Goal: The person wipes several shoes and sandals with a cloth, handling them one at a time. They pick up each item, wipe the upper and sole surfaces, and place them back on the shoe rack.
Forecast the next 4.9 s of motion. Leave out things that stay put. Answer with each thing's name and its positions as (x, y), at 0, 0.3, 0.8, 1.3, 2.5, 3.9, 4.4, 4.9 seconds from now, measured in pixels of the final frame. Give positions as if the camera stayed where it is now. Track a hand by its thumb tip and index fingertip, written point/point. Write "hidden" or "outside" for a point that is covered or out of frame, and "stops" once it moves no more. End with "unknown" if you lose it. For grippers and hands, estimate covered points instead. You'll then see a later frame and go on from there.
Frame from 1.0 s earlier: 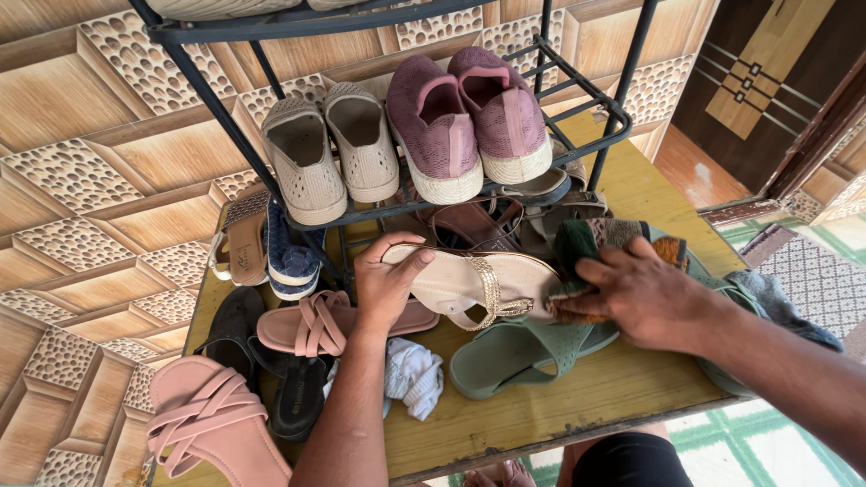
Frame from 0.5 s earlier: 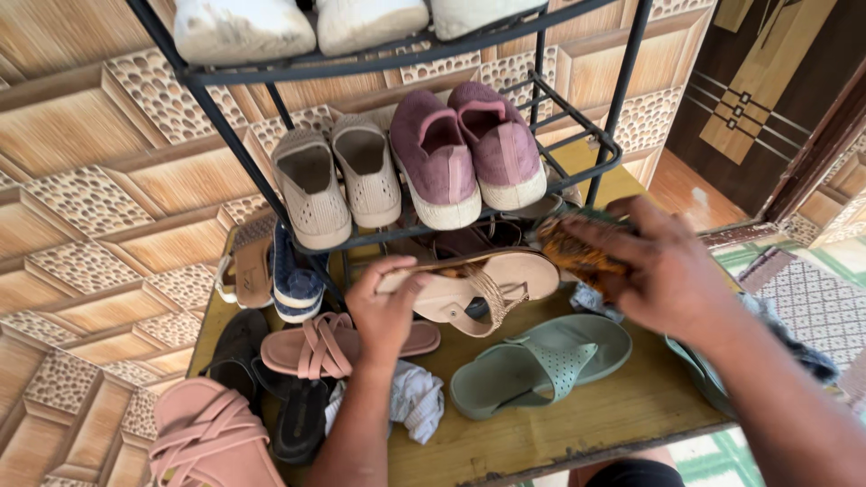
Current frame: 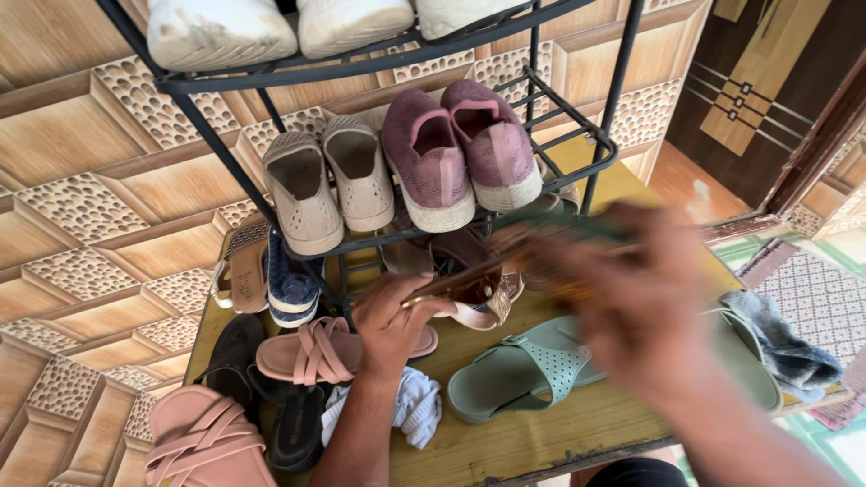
beige sandal with gold braided strap: (467, 287) (465, 288) (461, 291) (473, 282) (478, 311) (608, 174) (589, 133) (582, 131)
green and orange patterned cloth: (562, 243) (468, 275) (545, 260) (587, 274) (578, 269) (520, 315) (539, 289) (530, 292)
left hand: (446, 296)/(423, 277) (437, 293)/(418, 287) (445, 306)/(418, 279) (434, 294)/(417, 279) (418, 330)/(409, 321) (647, 263)/(615, 248) (632, 167)/(598, 176) (614, 148)/(607, 153)
right hand: (590, 285)/(554, 240) (474, 340)/(418, 309) (563, 288)/(539, 246) (605, 270)/(597, 234) (576, 266)/(588, 260) (527, 341)/(524, 315) (520, 331)/(517, 316) (516, 326)/(514, 312)

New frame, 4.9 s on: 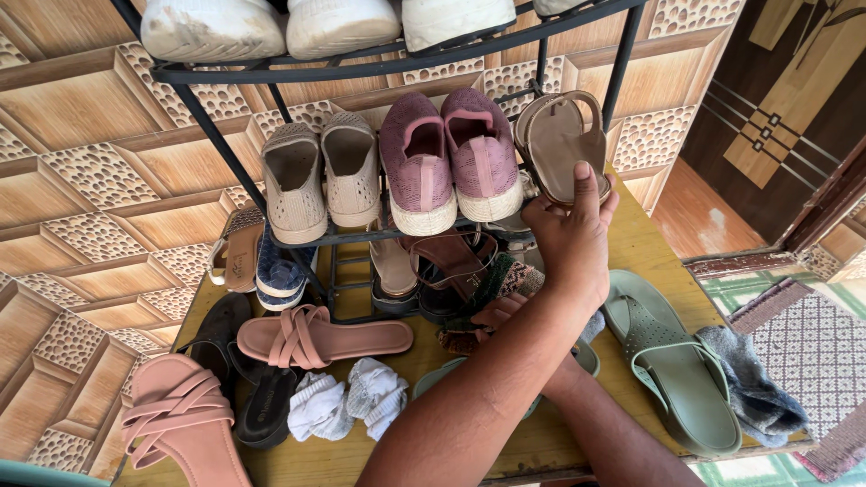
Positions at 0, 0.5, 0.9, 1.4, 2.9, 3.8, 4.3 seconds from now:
green and orange patterned cloth: (494, 300) (456, 332) (490, 309) (480, 303) (482, 313) (482, 313) (479, 323)
beige flat sandal: (392, 262) (392, 262) (392, 262) (389, 258) (383, 276) (369, 275) (373, 281)
left hand: (586, 170)/(584, 173) (550, 275)/(518, 252) (398, 280)/(396, 263) (416, 295)/(406, 271) (375, 293)/(374, 287) (370, 285)/(362, 274) (359, 297)/(362, 266)
right hand: (481, 332)/(480, 318) (489, 339)/(492, 314) (483, 331)/(484, 314) (478, 327)/(474, 300) (453, 313)/(438, 281) (456, 271)/(463, 275) (470, 315)/(473, 276)

